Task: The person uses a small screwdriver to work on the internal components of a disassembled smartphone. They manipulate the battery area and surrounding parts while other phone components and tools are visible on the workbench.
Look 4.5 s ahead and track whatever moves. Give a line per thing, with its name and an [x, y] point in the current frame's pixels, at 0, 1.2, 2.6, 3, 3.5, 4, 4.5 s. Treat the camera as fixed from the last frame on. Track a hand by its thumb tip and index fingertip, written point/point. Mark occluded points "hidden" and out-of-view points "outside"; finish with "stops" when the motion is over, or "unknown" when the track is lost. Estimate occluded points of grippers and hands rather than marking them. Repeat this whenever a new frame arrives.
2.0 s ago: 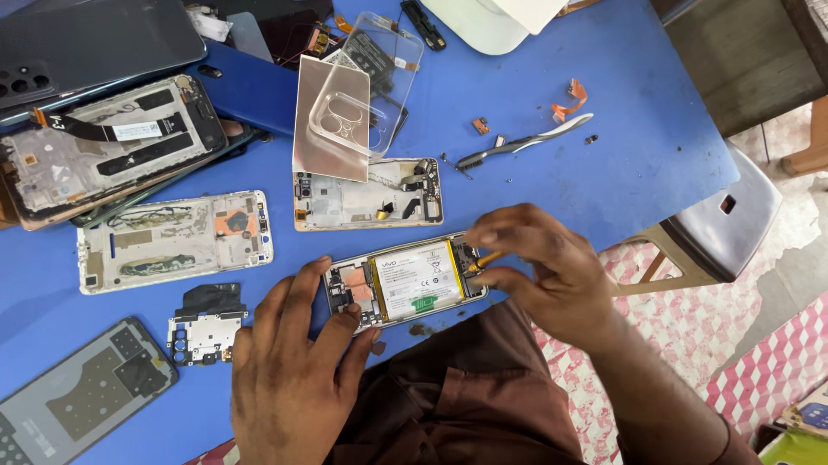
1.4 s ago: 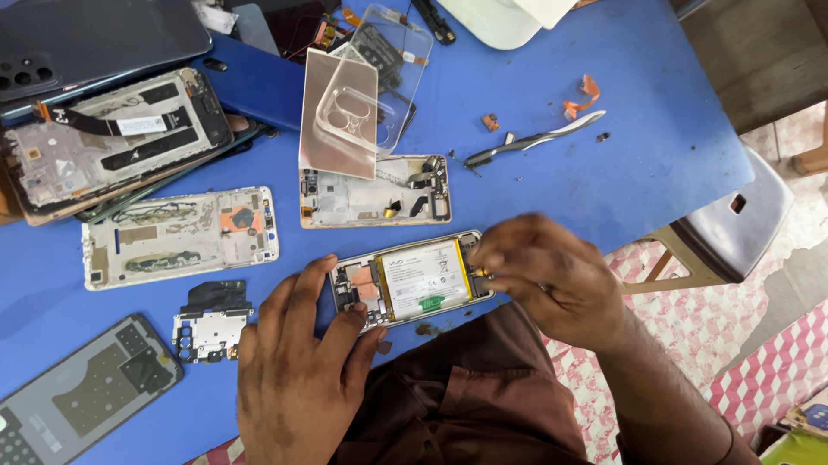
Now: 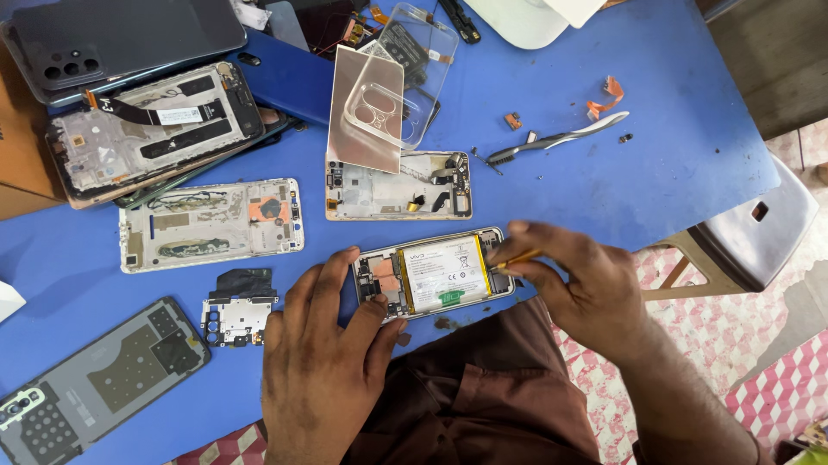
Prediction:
gold precision screwdriver: [520, 258] [526, 252] [522, 256] [534, 243] [524, 257] [528, 254] [546, 238]
left hand: [399, 327]/[377, 302] [397, 327]/[375, 304] [398, 324]/[374, 300] [398, 321]/[373, 295] [399, 323]/[375, 299] [403, 321]/[367, 284] [403, 319]/[357, 264]
right hand: [512, 260]/[517, 223] [508, 261]/[525, 225] [511, 254]/[526, 226] [517, 253]/[534, 211] [509, 269]/[522, 223] [522, 250]/[540, 212] [531, 253]/[555, 201]

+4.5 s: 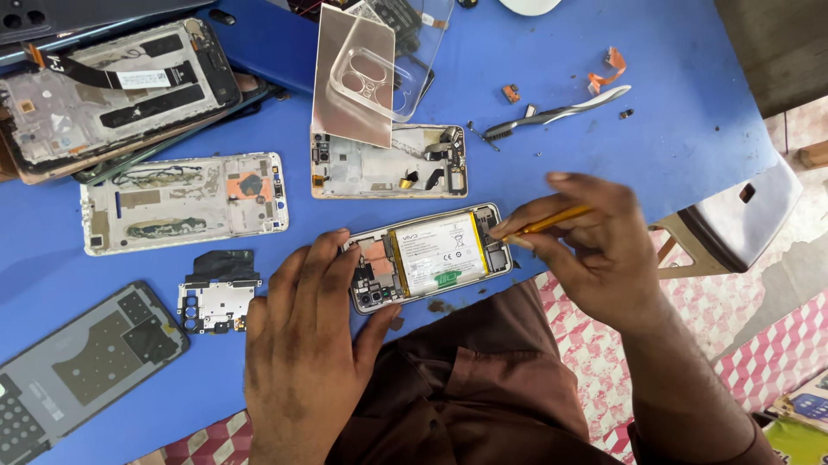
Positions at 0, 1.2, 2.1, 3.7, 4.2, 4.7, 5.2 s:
gold precision screwdriver: [549, 222] [534, 239] [544, 228] hidden [528, 242] [509, 236] [510, 230]
opened Vivo phone with white battery: [430, 257] [432, 257] [433, 257] hidden [416, 265] [411, 267] [410, 269]
right hand: [532, 237]/[560, 182] [511, 254]/[542, 205] [517, 234]/[542, 173] [560, 264]/[550, 246] [503, 259]/[538, 199] [502, 247]/[511, 195] [503, 240]/[516, 195]

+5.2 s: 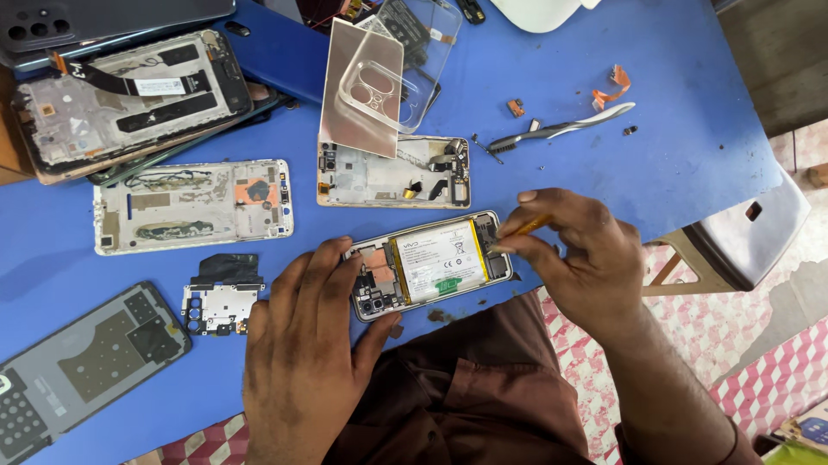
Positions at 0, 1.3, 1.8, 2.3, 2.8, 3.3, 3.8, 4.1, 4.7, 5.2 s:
gold precision screwdriver: [524, 230] [579, 204] [574, 245] [570, 239] [533, 264] [540, 266] [543, 258] [542, 264] [526, 279] [534, 265]
left hand: [393, 315]/[349, 256] [396, 326]/[350, 250] [403, 321]/[362, 243] [404, 324]/[362, 246] [405, 322]/[359, 248] stops
right hand: [516, 240]/[531, 197] [564, 207]/[617, 158] [555, 255]/[617, 204] [544, 247]/[603, 192] [509, 267]/[552, 229] [531, 267]/[555, 231] [536, 263]/[570, 222] [542, 260]/[550, 254] [525, 281]/[546, 268] [526, 274]/[547, 246]

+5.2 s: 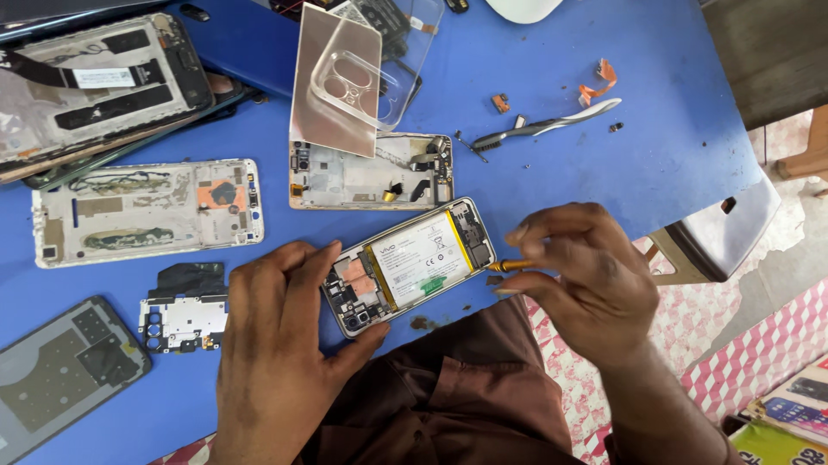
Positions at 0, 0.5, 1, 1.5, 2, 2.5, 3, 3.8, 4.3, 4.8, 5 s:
gold precision screwdriver: [517, 265] [505, 265] [521, 254] [514, 258] [519, 259] [524, 252] [522, 246] [527, 247] [576, 213] [625, 157] [625, 164]
left hand: [382, 328]/[328, 247] [381, 328]/[327, 247] [379, 329]/[325, 248] [379, 329]/[325, 247] [380, 326]/[325, 245] [380, 327]/[325, 246] [378, 328]/[322, 246] [377, 325]/[323, 245] [375, 328]/[323, 246] [460, 282]/[449, 241] [541, 225]/[546, 192]
right hand: [509, 274]/[531, 246] [500, 270]/[519, 243] [501, 263]/[524, 218] [503, 276]/[523, 230] [505, 275]/[520, 232] [512, 259]/[529, 218] [508, 263]/[533, 214] [519, 256]/[537, 212] [563, 217]/[616, 165] [610, 155]/[677, 118] [616, 158]/[674, 119]

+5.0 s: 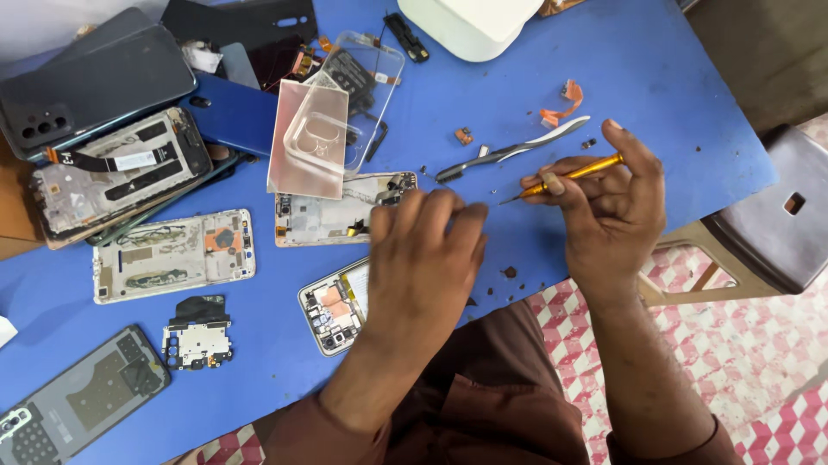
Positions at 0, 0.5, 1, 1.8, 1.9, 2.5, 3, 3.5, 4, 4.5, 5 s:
gold precision screwdriver: [567, 178] [589, 174] [590, 169] [492, 242] [494, 233] [474, 235] [436, 250] [431, 246] [443, 238] [419, 256] [418, 254]
opened Vivo phone with white battery: [365, 294] [365, 294] [365, 294] [384, 291] stops
left hand: [486, 243]/[480, 213] [505, 204]/[501, 194] [422, 263]/[400, 229] [353, 353]/[299, 282] [353, 354]/[301, 283] [353, 355]/[311, 283] [357, 355]/[312, 284] [357, 356]/[313, 285] [358, 357]/[314, 284] [358, 357]/[313, 283] [355, 349]/[309, 277]
right hand: [559, 174]/[606, 131] [582, 173]/[632, 133] [582, 166]/[636, 123] [492, 240]/[530, 198] [489, 230]/[528, 188] [471, 242]/[500, 196] [439, 254]/[444, 212] [426, 246]/[433, 208] [439, 237]/[451, 204] [426, 257]/[419, 248] [427, 259]/[437, 230]

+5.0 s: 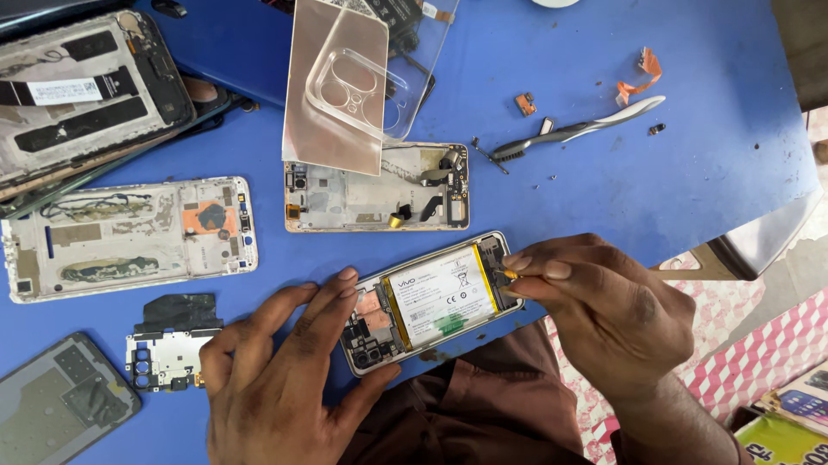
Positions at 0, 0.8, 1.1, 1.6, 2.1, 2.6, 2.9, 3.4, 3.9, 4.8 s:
gold precision screwdriver: [517, 274] [528, 285] [528, 287] [537, 268] [517, 263] [538, 255] [543, 257] [548, 233] [537, 261] [678, 214]
left hand: [395, 371]/[340, 280] [388, 373]/[344, 284] [387, 373]/[342, 286] [384, 374]/[337, 288] [384, 374]/[335, 287] [386, 375]/[334, 285] [386, 374]/[334, 284] [385, 375]/[333, 284] [385, 375]/[333, 284] [573, 288]/[569, 244]
right hand: [523, 279]/[557, 251] [525, 278]/[539, 261] [520, 283]/[533, 261] [499, 279]/[533, 228] [500, 274]/[528, 228] [514, 269]/[530, 216] [515, 273]/[539, 227] [518, 259]/[554, 196] [521, 279]/[540, 231] [652, 216]/[762, 168]

